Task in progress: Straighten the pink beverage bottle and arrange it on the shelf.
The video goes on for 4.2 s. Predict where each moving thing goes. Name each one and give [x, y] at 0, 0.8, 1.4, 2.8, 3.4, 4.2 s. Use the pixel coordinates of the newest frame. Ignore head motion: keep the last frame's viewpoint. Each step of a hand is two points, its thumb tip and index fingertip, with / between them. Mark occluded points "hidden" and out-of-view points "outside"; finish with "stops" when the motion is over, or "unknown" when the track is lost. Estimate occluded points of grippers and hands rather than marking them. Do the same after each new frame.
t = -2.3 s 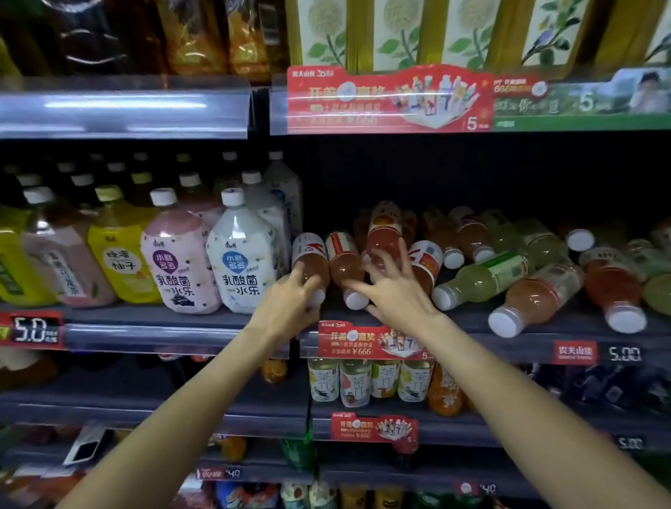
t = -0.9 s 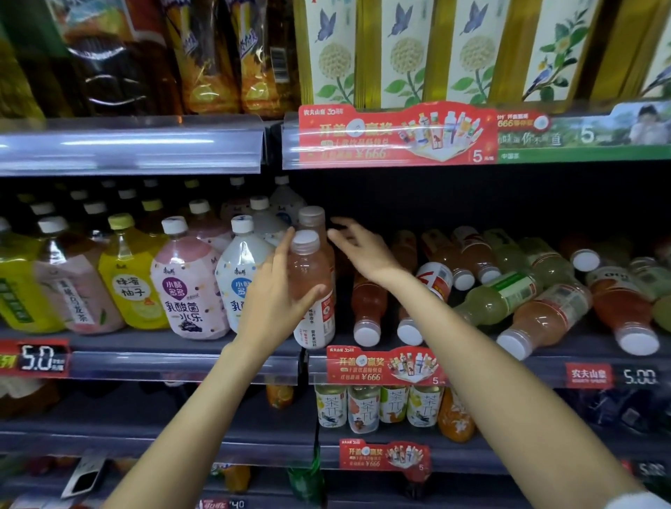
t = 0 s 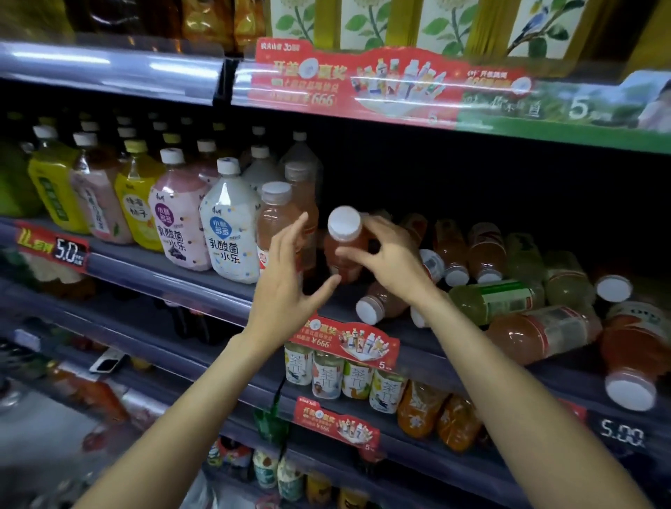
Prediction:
reddish-pink C100 bottle: [345, 247] [307, 258] [318, 249] [323, 244] stops
pink C100 bottle: [370, 223] [370, 223] [370, 223] [370, 248] [356, 239] [341, 217]
left hand: [339, 273]/[307, 215] [320, 227]/[289, 196] [333, 226]/[317, 176] [334, 256]/[310, 189] stops
right hand: [337, 247]/[345, 214] [338, 245]/[326, 228] [306, 263]/[333, 222] [363, 260]/[341, 242] [352, 191]/[361, 170] [334, 238]/[351, 197]

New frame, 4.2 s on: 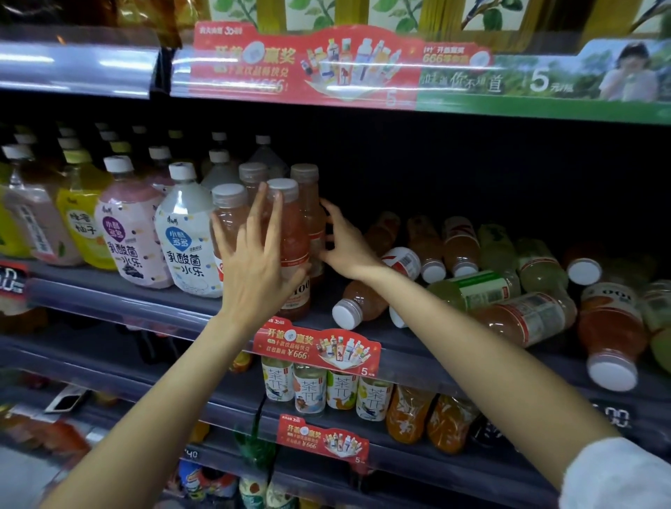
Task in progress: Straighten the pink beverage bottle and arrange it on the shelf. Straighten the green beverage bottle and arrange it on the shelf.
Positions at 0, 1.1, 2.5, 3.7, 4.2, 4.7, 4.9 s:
pink C100 bottle: [309, 218] [295, 173] stops
pink drink bottle with white and red label: [375, 287] [357, 249] [319, 213] [312, 198] stops
pink C100 bottle: [383, 231] [383, 231] [391, 238] [332, 242] stops
green C100 bottle: [467, 291] [467, 291] [467, 291] [470, 309] [478, 270] [390, 224] [362, 228]
left hand: [308, 260]/[273, 194] [361, 224]/[328, 166] [349, 275]/[342, 222] [430, 307]/[416, 268] [432, 265]/[418, 244] [344, 264]/[332, 216] [339, 270]/[331, 211]
right hand: [304, 241]/[320, 197] [361, 291]/[360, 239] [379, 240]/[377, 205] [464, 290]/[450, 261] [453, 307]/[438, 252] [381, 250]/[409, 216] [360, 249]/[386, 221]

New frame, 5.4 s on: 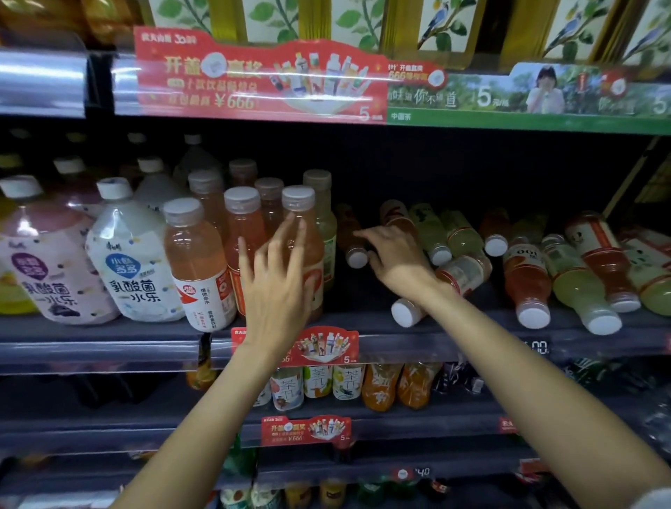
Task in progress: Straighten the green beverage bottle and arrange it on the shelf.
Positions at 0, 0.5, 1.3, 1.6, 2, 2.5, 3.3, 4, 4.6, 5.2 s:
pink C100 bottle: [350, 235] [348, 251] [365, 262] [356, 258] [342, 243] [343, 203] stops
pink C100 bottle: [449, 283] [449, 283] [449, 283] [449, 283] [449, 283] [426, 290] [381, 259] [353, 250] stops
pink drink bottle with white and red label: [396, 218] [396, 218] [396, 218] [396, 218] [396, 218] [396, 218] [396, 218] [399, 230] [414, 280] [406, 250]
left hand: [306, 270]/[295, 219] [306, 268]/[293, 221] [344, 268]/[323, 225] [354, 269]/[336, 228] [306, 280]/[313, 237] [369, 298]/[362, 264] [368, 284]/[350, 242] [360, 294]/[330, 247] stops
right hand: [375, 250]/[356, 223] [344, 289]/[342, 274] [358, 226]/[372, 198] [356, 262]/[372, 205] [337, 258]/[358, 211] [448, 293]/[420, 251] [365, 290]/[388, 245] [416, 259]/[409, 244] [438, 286]/[411, 272] [389, 267]/[408, 219]

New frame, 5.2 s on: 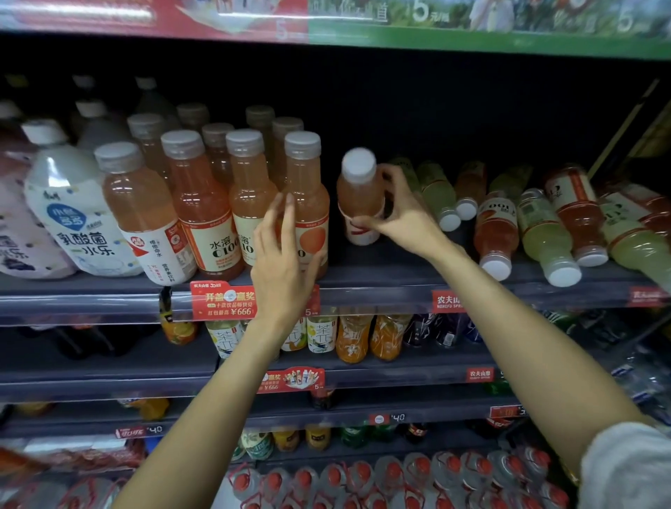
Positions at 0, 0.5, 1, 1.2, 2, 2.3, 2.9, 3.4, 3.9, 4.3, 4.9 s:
pink drink bottle with white and red label: [361, 199] [336, 185] [343, 163] stops
green C100 bottle: [406, 176] [406, 176] [403, 187] [404, 192] [416, 227] [417, 207] [359, 200] stops
green C100 bottle: [438, 193] [438, 193] [438, 193] [438, 193] [438, 193] [438, 193] [438, 193] [438, 187] [423, 207] [415, 221] [424, 206]
left hand: [322, 247]/[288, 197] [322, 244]/[286, 198] [321, 242]/[285, 200] [308, 248]/[289, 208] [408, 259]/[427, 236] [437, 204]/[420, 172] [368, 238]/[359, 198] [356, 235]/[360, 199] [358, 234]/[364, 195] stops
right hand: [349, 219]/[372, 169] [339, 197]/[361, 170] [400, 230]/[400, 204] [399, 236]/[401, 215] [448, 247]/[438, 207] [403, 234]/[429, 182] [363, 224]/[375, 188] [439, 227]/[442, 216] [445, 227]/[410, 199] [428, 252]/[391, 237] [412, 226]/[439, 177]

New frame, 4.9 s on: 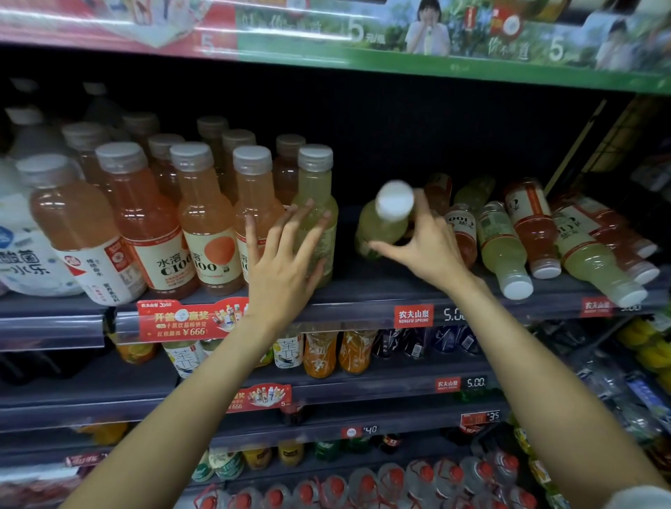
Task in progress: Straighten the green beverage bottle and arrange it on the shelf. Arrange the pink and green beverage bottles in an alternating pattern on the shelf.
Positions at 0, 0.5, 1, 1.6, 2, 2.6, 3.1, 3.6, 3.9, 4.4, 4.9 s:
green C100 bottle: [382, 221] [352, 207] [359, 176] stops
reddish-pink C100 bottle: [461, 233] [461, 233] [461, 233] [459, 248] [461, 224] [366, 218] stops
pink C100 bottle: [438, 193] [438, 193] [438, 193] [438, 193] [438, 193] [438, 193] [440, 196] [431, 218] [444, 243] [455, 244] [432, 215]
left hand: [318, 249]/[320, 208] [316, 250]/[318, 209] [331, 258]/[334, 225] [469, 281]/[434, 246] [476, 205]/[443, 192] [381, 249]/[341, 203] [374, 254]/[351, 209] [390, 257]/[386, 227] [461, 292]/[430, 255] [457, 269]/[448, 244] [382, 235]/[362, 193]
right hand: [371, 242]/[397, 192] [352, 242]/[375, 216] [389, 255]/[388, 224] [477, 261]/[450, 225] [453, 255]/[463, 205] [385, 258]/[386, 216] [426, 236]/[412, 217] [418, 262]/[409, 237] [456, 276]/[437, 253] [444, 266]/[433, 218] [402, 225]/[422, 189]

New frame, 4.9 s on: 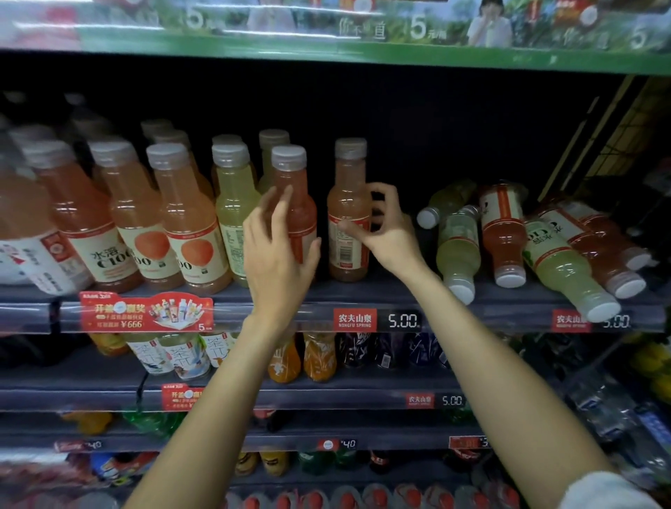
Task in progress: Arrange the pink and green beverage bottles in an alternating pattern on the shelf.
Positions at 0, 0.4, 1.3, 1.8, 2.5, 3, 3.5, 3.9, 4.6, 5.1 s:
pink C100 bottle: [349, 212] [326, 199] [374, 191] stops
green C100 bottle: [458, 252] [458, 252] [462, 253] [431, 223] [341, 213] stops
green C100 bottle: [446, 203] [446, 203] [446, 203] [446, 203] [446, 203] [447, 201] [441, 205] [437, 229] [397, 212] [369, 198]
left hand: [312, 233]/[283, 190] [304, 238]/[279, 192] [460, 294]/[452, 265] [435, 196]/[421, 159] [343, 259]/[337, 213] [343, 265]/[349, 223] [355, 259]/[358, 228] [418, 268]/[402, 213] [423, 239]/[388, 208] [395, 243]/[372, 212]
right hand: [337, 224]/[364, 189] [321, 221]/[350, 177] [481, 277]/[468, 234] [414, 245]/[450, 204] [345, 237]/[359, 210] [452, 253]/[427, 230] [443, 230]/[434, 234] [447, 248]/[458, 217] [423, 241]/[428, 217] [404, 221]/[399, 199]

